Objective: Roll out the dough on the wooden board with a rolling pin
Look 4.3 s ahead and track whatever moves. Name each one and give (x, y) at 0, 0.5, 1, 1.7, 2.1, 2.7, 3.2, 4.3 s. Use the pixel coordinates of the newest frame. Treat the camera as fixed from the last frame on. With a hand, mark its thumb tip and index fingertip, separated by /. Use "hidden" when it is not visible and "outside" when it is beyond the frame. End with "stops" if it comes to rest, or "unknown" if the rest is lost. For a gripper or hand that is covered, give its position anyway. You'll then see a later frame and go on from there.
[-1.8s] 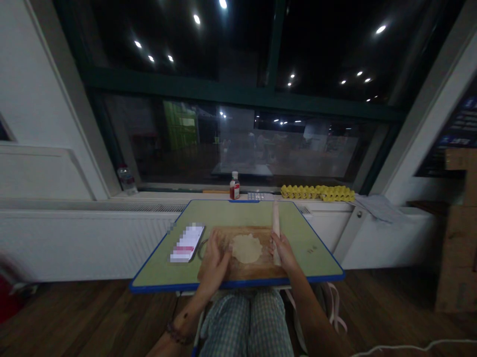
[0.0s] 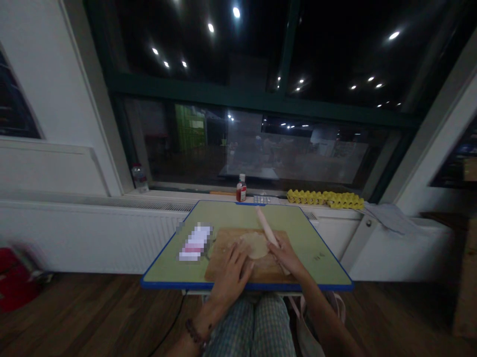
wooden rolling pin: (271, 238) (254, 244) (256, 243) (256, 257) (257, 256) (257, 251) (256, 257) (253, 255)
left hand: (250, 263)/(249, 247) (249, 226)/(248, 217) (253, 221)/(252, 218) (247, 236)/(253, 224) (246, 238)/(253, 225) (248, 234)/(253, 221) (244, 243)/(254, 230) (235, 233)/(234, 221)
right hand: (267, 241)/(266, 236) (259, 250)/(253, 238) (263, 233)/(263, 229) (256, 245)/(255, 236) (255, 246)/(255, 236) (257, 241)/(255, 234) (253, 250)/(250, 240) (260, 258)/(257, 248)

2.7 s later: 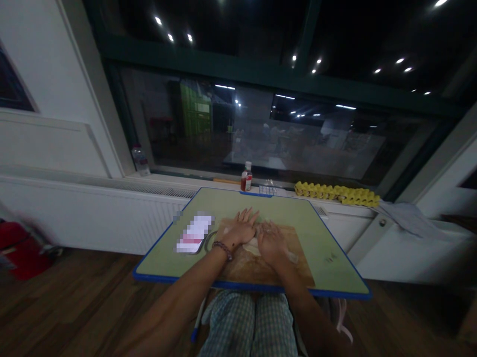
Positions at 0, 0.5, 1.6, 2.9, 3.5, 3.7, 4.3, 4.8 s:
wooden rolling pin: (261, 246) (260, 253) (258, 252) (278, 223) (277, 223) (277, 222) (279, 221) (271, 223)
left hand: (252, 228)/(258, 214) (248, 238)/(259, 224) (239, 226)/(238, 213) (265, 257)/(261, 234) (263, 256)/(268, 239) (261, 256)/(269, 244) (264, 254)/(266, 242) (261, 253)/(263, 244)
right hand: (262, 236)/(260, 228) (258, 246)/(255, 235) (265, 255)/(262, 244) (283, 229)/(285, 228) (282, 229)/(283, 228) (282, 229)/(283, 227) (284, 228)/(285, 226) (279, 231)/(278, 226)

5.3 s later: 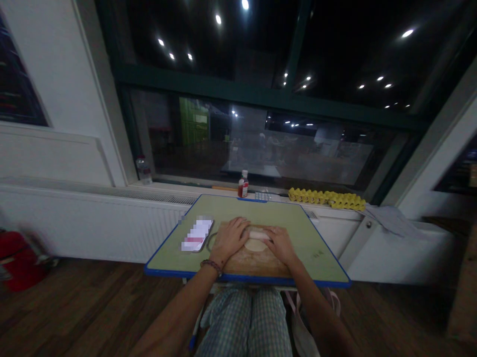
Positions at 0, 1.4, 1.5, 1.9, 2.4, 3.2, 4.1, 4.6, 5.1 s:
wooden rolling pin: (258, 235) (261, 241) stops
right hand: (263, 239)/(261, 231) (260, 230)/(258, 224) (262, 231)/(259, 225) (264, 233)/(263, 227) (262, 236)/(258, 229) (262, 234)/(259, 227) (259, 234)/(255, 230) (264, 240)/(259, 233) (260, 235)/(257, 230)

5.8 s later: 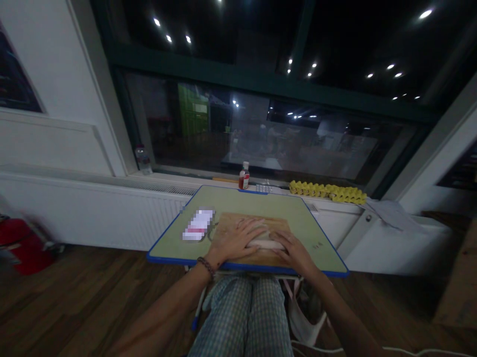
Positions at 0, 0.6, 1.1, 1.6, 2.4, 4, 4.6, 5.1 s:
wooden rolling pin: (265, 244) (287, 208) (288, 207) (289, 208) (281, 209) (257, 228) stops
left hand: (260, 248)/(267, 230) (260, 249)/(260, 231) (261, 243)/(260, 239) (257, 236)/(260, 235) (239, 225)/(247, 225) (251, 223)/(249, 225) (251, 217)/(246, 205) (251, 217)/(245, 213)
right hand: (275, 249)/(270, 237) (288, 218)/(282, 224) (289, 217)/(284, 225) (289, 217)/(284, 225) (282, 217)/(279, 225) (264, 217)/(263, 216) (257, 219)/(258, 218) unknown

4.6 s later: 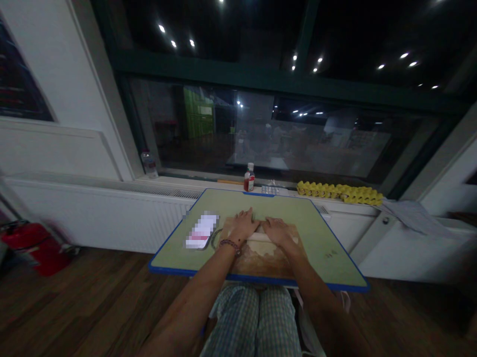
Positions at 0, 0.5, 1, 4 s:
left hand: (257, 221)/(251, 209) (257, 223)/(251, 217) (262, 232)/(255, 225) (257, 222)/(253, 222)

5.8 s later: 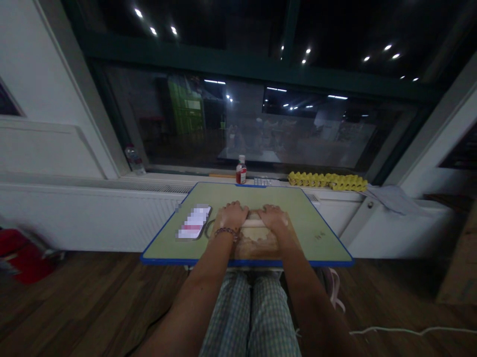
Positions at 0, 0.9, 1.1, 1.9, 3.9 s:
left hand: (246, 207)/(241, 209) (247, 221)/(245, 221) (247, 219)/(244, 219) (248, 211)/(244, 210) (248, 205)/(243, 208)

